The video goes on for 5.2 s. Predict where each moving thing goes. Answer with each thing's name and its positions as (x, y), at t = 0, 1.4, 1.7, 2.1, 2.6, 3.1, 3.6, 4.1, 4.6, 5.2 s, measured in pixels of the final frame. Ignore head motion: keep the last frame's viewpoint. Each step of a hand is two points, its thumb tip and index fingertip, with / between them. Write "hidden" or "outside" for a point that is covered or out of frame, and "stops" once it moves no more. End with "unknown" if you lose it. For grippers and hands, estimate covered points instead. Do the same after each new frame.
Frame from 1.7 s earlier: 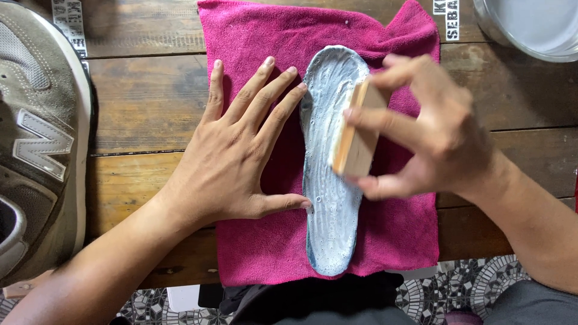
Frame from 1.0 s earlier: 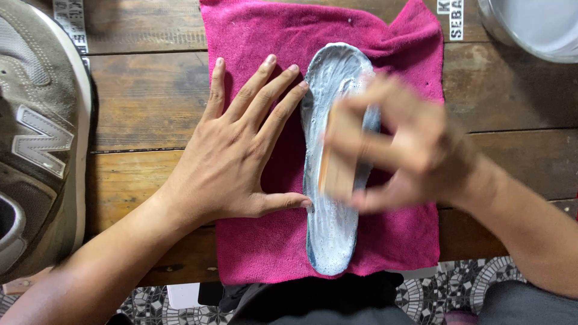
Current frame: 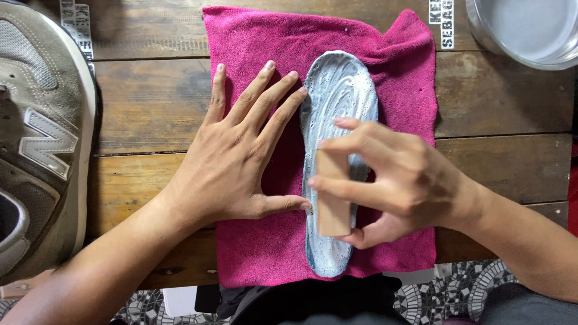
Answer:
wooden scrub brush: (333, 192) (368, 125) (358, 142) (385, 98) (384, 114) (391, 120) (411, 102) (383, 115) (389, 121) (365, 168)
left hand: (315, 210)/(306, 90) (318, 210)/(308, 88) (316, 209)/(307, 90) (318, 209)/(310, 88) (319, 209)/(309, 87) (318, 208)/(318, 97) stops
right hand: (330, 239)/(316, 180) (353, 164)/(366, 109) (349, 170)/(353, 130) (363, 142)/(383, 81) (371, 151)/(380, 106) (391, 164)/(384, 117) (395, 158)/(429, 88) (382, 158)/(382, 108) (384, 163)/(384, 116) (361, 213)/(351, 157)

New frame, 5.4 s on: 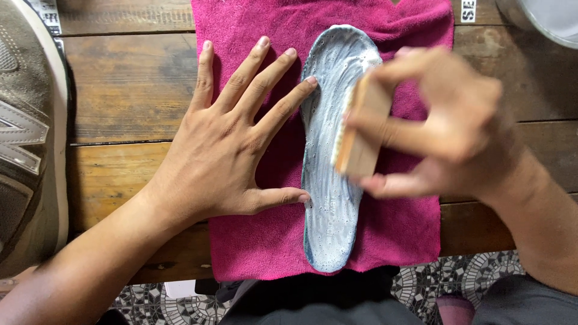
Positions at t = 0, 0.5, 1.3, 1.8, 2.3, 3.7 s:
wooden scrub brush: (361, 126) (376, 154) (369, 176) (335, 263) (326, 192) (332, 148)
right hand: (349, 175)/(349, 117) (361, 167)/(367, 143) (351, 190)/(371, 169) (337, 290)/(311, 255) (315, 223)/(319, 184) (322, 182)/(323, 136)

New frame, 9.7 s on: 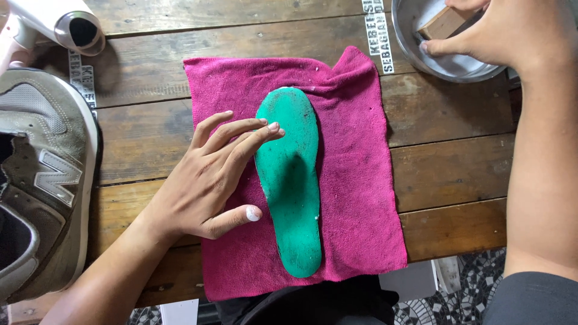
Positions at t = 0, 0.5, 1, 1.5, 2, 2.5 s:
left hand: (262, 218)/(277, 132) (247, 198)/(261, 128) (244, 159)/(234, 107) (243, 161)/(235, 108) stops
right hand: (423, 51)/(449, 17) (425, 41)/(475, 18) (420, 35)/(465, 1) (423, 46)/(445, 31) (429, 46)/(462, 32) (424, 35)/(473, 26)

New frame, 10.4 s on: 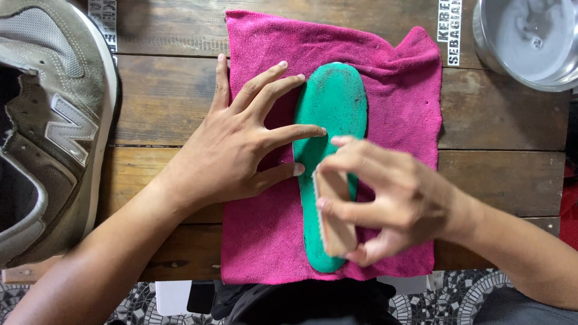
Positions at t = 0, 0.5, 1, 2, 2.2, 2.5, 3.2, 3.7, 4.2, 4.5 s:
wooden scrub brush: (335, 210) (346, 187) (345, 164) (332, 199) (347, 182) (343, 204) (332, 200) (330, 185) (343, 165) (347, 140)
left hand: (305, 171)/(326, 134) (304, 175)/(322, 121) stops
right hand: (335, 236)/(330, 196) (339, 214)/(341, 182) (338, 202)/(343, 162) (326, 205)/(331, 192) (337, 210)/(348, 181) (344, 243)/(331, 195) (322, 220)/(318, 187) (326, 208)/(323, 172) (332, 191)/(343, 174) (329, 176)/(332, 146)

